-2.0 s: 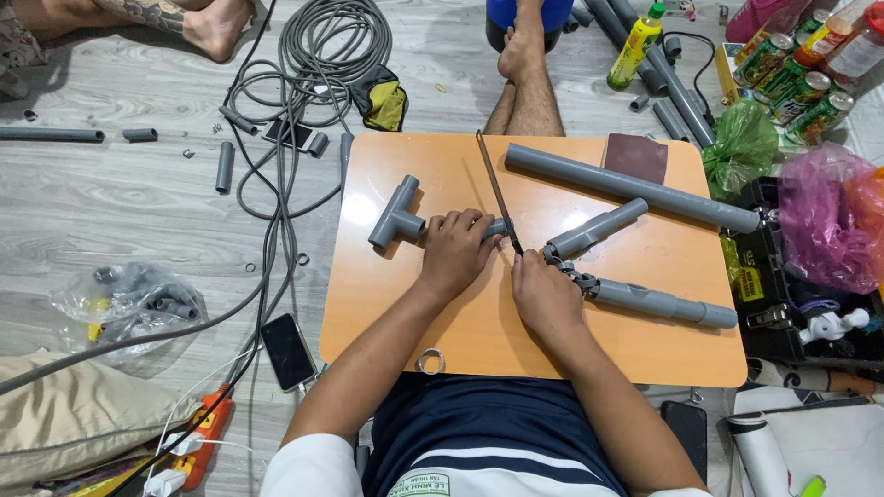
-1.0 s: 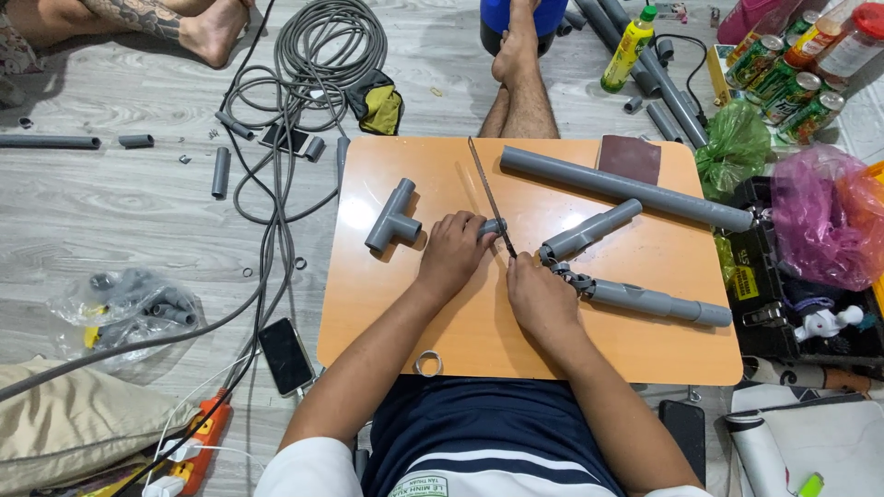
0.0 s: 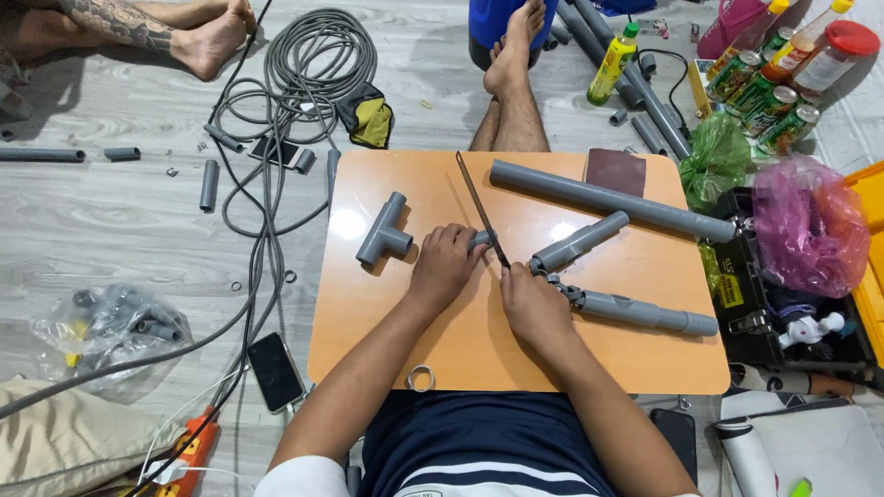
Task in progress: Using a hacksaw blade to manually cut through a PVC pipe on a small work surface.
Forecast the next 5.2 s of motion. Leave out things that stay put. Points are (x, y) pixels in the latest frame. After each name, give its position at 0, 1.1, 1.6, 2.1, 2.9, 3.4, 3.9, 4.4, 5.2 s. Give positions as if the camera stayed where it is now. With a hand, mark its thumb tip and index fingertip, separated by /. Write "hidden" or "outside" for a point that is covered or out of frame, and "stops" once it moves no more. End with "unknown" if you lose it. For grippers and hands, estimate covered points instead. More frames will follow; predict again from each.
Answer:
hacksaw blade: (481, 210) (480, 214) (480, 214) (480, 220) (473, 211) (473, 213) (472, 209) (480, 232) (481, 226)
right hand: (507, 272)/(514, 287) (504, 274)/(513, 290) (501, 276)/(511, 295) (505, 283)/(515, 300) (500, 264)/(510, 283) (491, 275)/(506, 285) (494, 270)/(505, 283) (507, 297)/(517, 311) (501, 288)/(514, 301)

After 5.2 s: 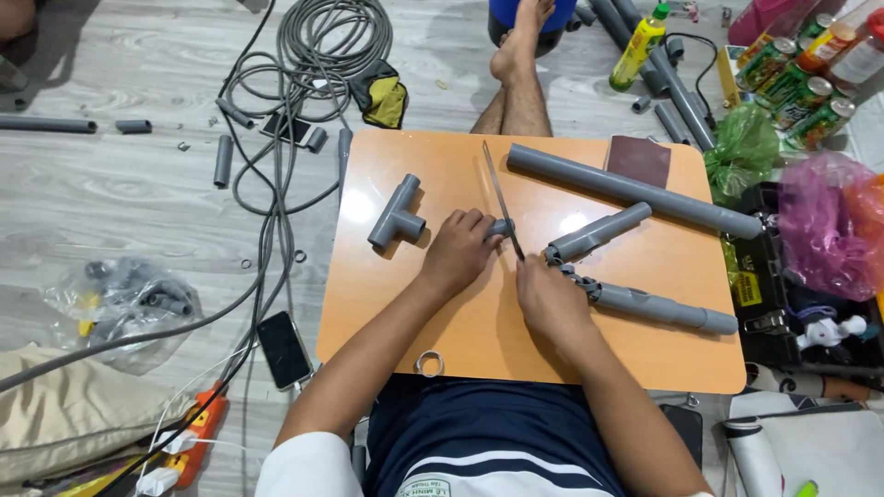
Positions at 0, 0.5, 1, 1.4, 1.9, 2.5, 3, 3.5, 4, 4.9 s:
hacksaw blade: (501, 202) (508, 203) (510, 206) (510, 227) (511, 193) (499, 179) (486, 177) (482, 180) (476, 194) (494, 174)
short gray PVC pipe: (485, 231) (489, 230) (489, 236) (485, 225) (490, 225) (486, 221) (480, 225) (478, 226) (472, 228) (464, 222)
left hand: (501, 238)/(493, 224) (504, 238)/(498, 222) (504, 245)/(500, 228) (501, 232)/(493, 218) (506, 235)/(498, 218) (508, 229)/(492, 197) (498, 232)/(487, 212) (502, 237)/(490, 218) (500, 242)/(488, 220) (478, 230)/(480, 227)
right hand: (520, 266)/(532, 280) (526, 275)/(537, 282) (525, 282)/(537, 276) (530, 296)/(542, 303) (522, 265)/(534, 279) (519, 251)/(531, 266) (517, 254)/(521, 260) (521, 255)/(521, 253) (511, 256)/(512, 252) (534, 256)/(516, 262)

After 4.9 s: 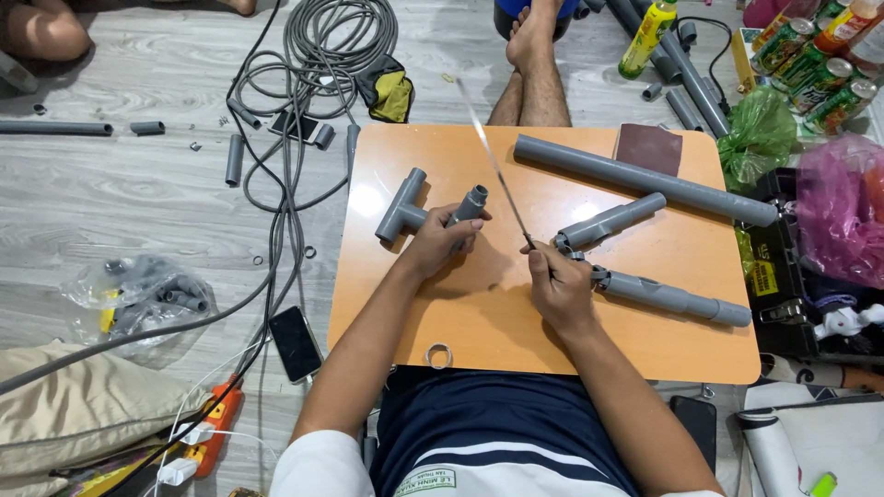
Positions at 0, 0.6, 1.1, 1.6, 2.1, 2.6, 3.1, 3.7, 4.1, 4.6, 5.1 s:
hacksaw blade: (495, 166) (481, 172) (495, 184) (508, 221) (507, 209) (502, 205) (495, 203) (494, 199) (504, 220) (491, 193) (489, 192)
short gray PVC pipe: (466, 215) (479, 218) (479, 224) (482, 221) (484, 223) (481, 221) (473, 218) stops
left hand: (480, 223)/(482, 220) (494, 224)/(481, 207) (496, 225)/(482, 218) (498, 221)/(482, 219) (498, 225)/(485, 217) (502, 226)/(482, 212) (484, 230)/(477, 202) (489, 226)/(478, 207) stops
right hand: (536, 248)/(518, 254) (518, 247)/(517, 249) (517, 248)/(528, 262) (532, 292)/(546, 306) (528, 279)/(541, 289) (530, 268)/(541, 282) (520, 264)/(537, 274) (520, 261)/(532, 282) (535, 288)/(549, 305) (520, 253)/(529, 270) (518, 255)/(527, 272)

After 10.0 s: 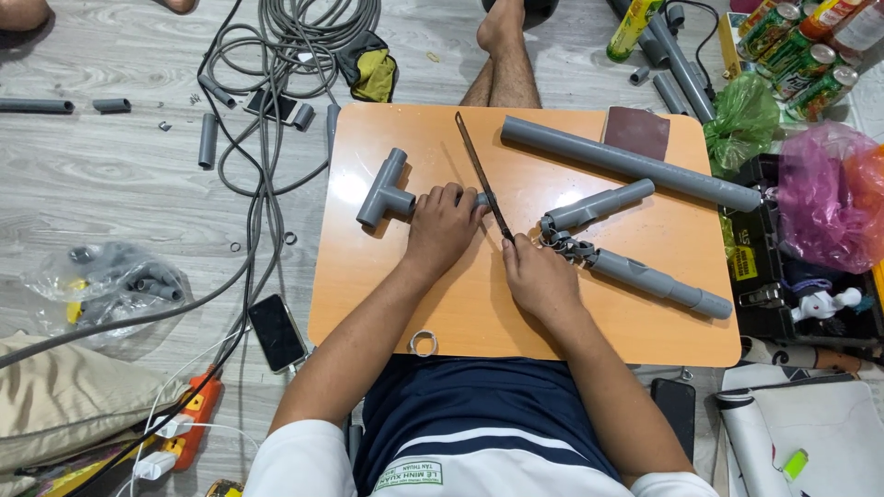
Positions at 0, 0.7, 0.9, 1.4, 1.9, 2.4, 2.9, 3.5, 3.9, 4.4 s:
short gray PVC pipe: (460, 203) (461, 200) (460, 199) (458, 198) (464, 209) (465, 210) (472, 212) (480, 212) (475, 206) (466, 202)
left hand: (480, 208)/(470, 193) (479, 206)/(468, 187) (480, 210)/(472, 188) (480, 205)/(470, 182) (484, 217)/(479, 193) (484, 211)/(474, 196) (491, 215)/(477, 204) (499, 211)/(480, 210) (491, 207)/(477, 202) (484, 201)/(469, 197)

